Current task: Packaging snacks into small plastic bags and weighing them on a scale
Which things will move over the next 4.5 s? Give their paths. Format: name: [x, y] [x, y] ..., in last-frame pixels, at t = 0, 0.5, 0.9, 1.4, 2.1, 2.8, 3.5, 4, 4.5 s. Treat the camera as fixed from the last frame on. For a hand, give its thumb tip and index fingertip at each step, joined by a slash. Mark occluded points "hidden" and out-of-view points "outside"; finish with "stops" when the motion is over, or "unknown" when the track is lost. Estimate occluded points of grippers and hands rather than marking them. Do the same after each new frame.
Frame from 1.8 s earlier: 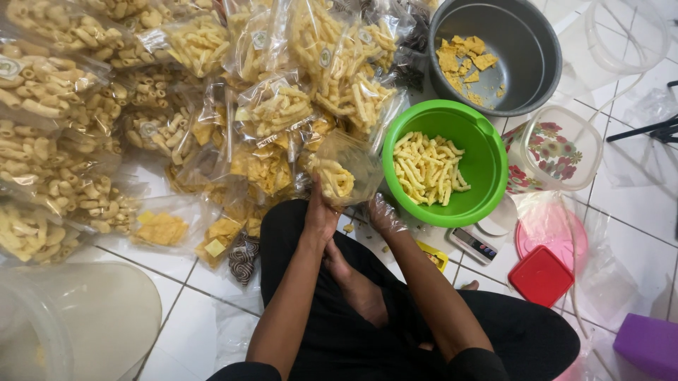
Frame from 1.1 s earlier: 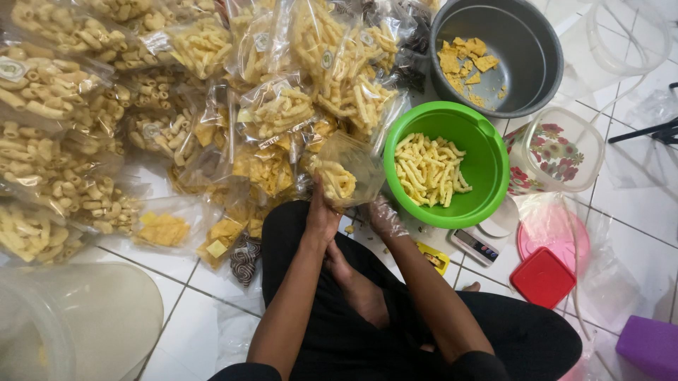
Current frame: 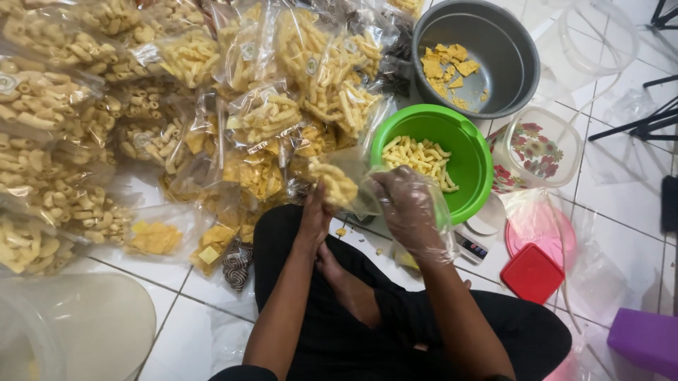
small clear bag of yellow snack sticks: [343, 181] [344, 181] [344, 186] [416, 252] [408, 257] [390, 259] [392, 261] [391, 262] [383, 258]
left hand: [321, 179]/[330, 175] [327, 180]/[335, 178] [320, 185]/[327, 175] [385, 235]/[400, 207] [389, 246]/[393, 243] [365, 239]/[374, 233] [374, 254]/[370, 255] [365, 247]/[366, 246] [362, 242]/[364, 239]
right hand: [372, 185]/[372, 180] [388, 202]/[387, 184] [370, 229]/[374, 222] [415, 249]/[405, 245] [441, 275]/[438, 265] [422, 282]/[418, 266] [414, 266]/[414, 262] [422, 271]/[412, 258] [406, 271]/[405, 272]

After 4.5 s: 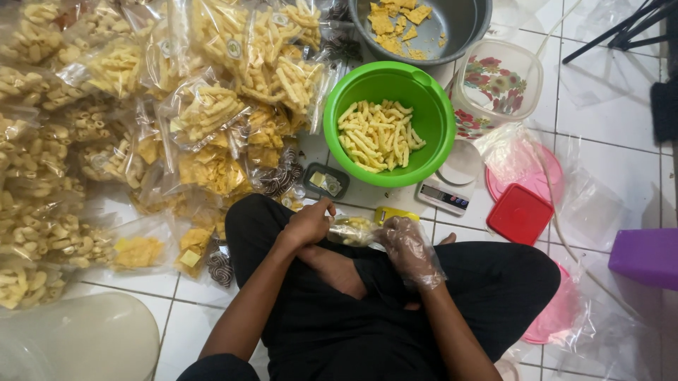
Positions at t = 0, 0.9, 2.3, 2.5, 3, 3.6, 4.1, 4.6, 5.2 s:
small clear bag of yellow snack sticks: [353, 230] [360, 231] [371, 244] [369, 239] [366, 235] stops
left hand: [330, 217]/[333, 214] [346, 230]/[342, 230] [390, 225]/[386, 220] [390, 221]/[386, 222] [387, 215]/[379, 215] [371, 200]/[373, 198] [366, 201]/[364, 200] [369, 203]/[357, 201] [358, 211]/[354, 209]
right hand: [377, 237]/[377, 238] [378, 243]/[373, 224] [364, 247]/[369, 250] [366, 250]/[373, 254] [367, 249]/[371, 250] [370, 245]/[376, 247] [369, 248]/[375, 249] [367, 248]/[373, 247] [367, 248]/[370, 246]

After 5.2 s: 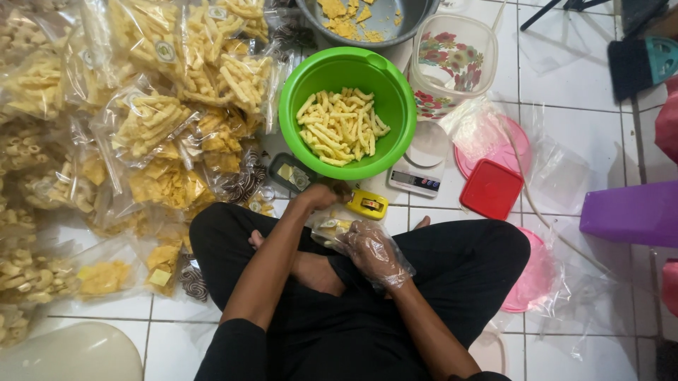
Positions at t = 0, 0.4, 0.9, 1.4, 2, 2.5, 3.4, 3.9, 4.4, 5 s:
small clear bag of yellow snack sticks: [333, 229] [332, 229] [331, 230] [334, 229] [337, 234] [339, 235] [344, 235] stops
left hand: [329, 205]/[327, 203] [345, 200]/[341, 197] [343, 202]/[338, 200] [337, 210]/[339, 206] [336, 223]/[342, 208] [341, 223]/[337, 213] [339, 225]/[342, 219] [331, 239]/[335, 228] [331, 245]/[333, 235] [334, 238]/[333, 238]
right hand: [339, 244]/[341, 241] [338, 244]/[341, 240] [338, 244]/[341, 241] [341, 239]/[344, 239] [344, 229]/[349, 229] [339, 231]/[346, 230] [343, 231]/[342, 226] [340, 240]/[340, 234] [340, 242]/[343, 221] [347, 235]/[348, 232]

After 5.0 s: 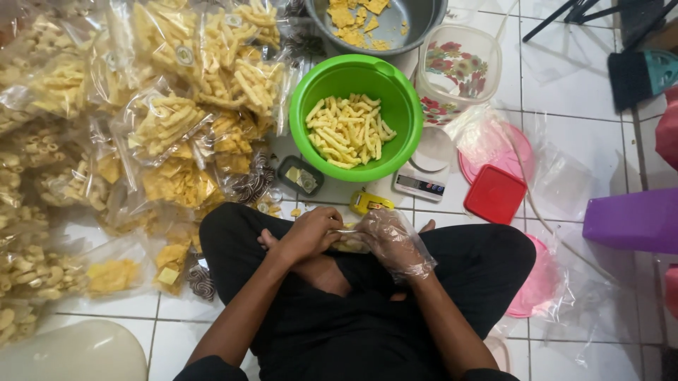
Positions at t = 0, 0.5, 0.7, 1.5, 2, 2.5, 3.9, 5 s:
small clear bag of yellow snack sticks: [351, 239] [350, 232] [326, 199] [239, 83] [239, 76] [278, 16] hidden [343, 32]
left hand: [342, 237]/[340, 237] [340, 225]/[337, 229] [294, 195]/[292, 203] [212, 64]/[213, 78] [205, 61]/[223, 79] [233, 12]/[256, 18] [352, 17]/[345, 6] [313, 41]/[319, 10]
right hand: [355, 234]/[356, 231] [372, 226]/[371, 208] [393, 207]/[393, 195] [387, 216]/[384, 213] stops

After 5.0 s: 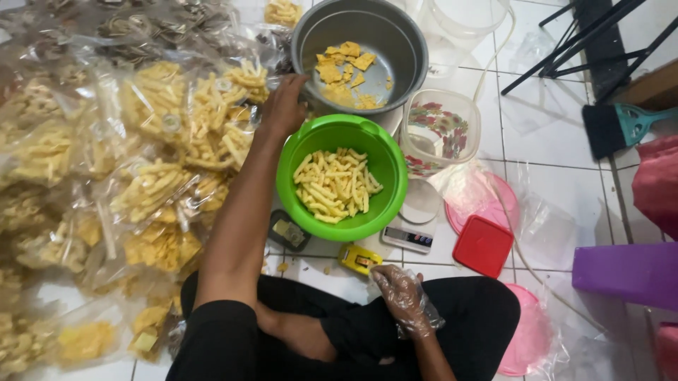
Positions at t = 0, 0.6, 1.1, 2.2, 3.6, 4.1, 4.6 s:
small clear bag of yellow snack sticks: [331, 97] [314, 98] [320, 158] [340, 285] [337, 287] [334, 284] [342, 293]
left hand: [302, 106]/[308, 79] [297, 82]/[302, 87] [295, 137]/[300, 138] [306, 267]/[322, 260] [300, 278]/[315, 273] [310, 291]/[302, 285] [344, 278]/[338, 277]
right hand: [376, 275]/[372, 273] [377, 265]/[371, 263] [393, 243]/[410, 217] [393, 257]/[393, 254] [393, 270]/[386, 266] [371, 269]/[374, 263] [359, 285]/[365, 261]

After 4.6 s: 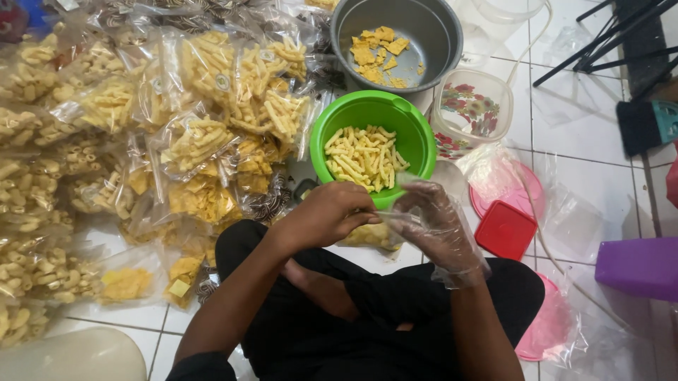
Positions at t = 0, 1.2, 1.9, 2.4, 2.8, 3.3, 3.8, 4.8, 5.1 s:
small clear bag of yellow snack sticks: [373, 233] [364, 228] [341, 84] [339, 79] [333, 72] [341, 80] stops
left hand: [377, 219]/[370, 219] [366, 212]/[359, 214] [336, 73]/[335, 73] [331, 68]/[339, 63] [316, 68]/[319, 73] [324, 82]/[335, 80] [325, 72]/[329, 68] [422, 247]/[429, 231] [468, 255]/[476, 237]
right hand: [390, 226]/[396, 206] [373, 216]/[368, 215] [432, 205]/[427, 199] [438, 219]/[436, 214] [435, 218]/[433, 213] [430, 217]/[426, 213] [428, 215]/[424, 211] [462, 213]/[464, 201] [534, 229]/[547, 219]

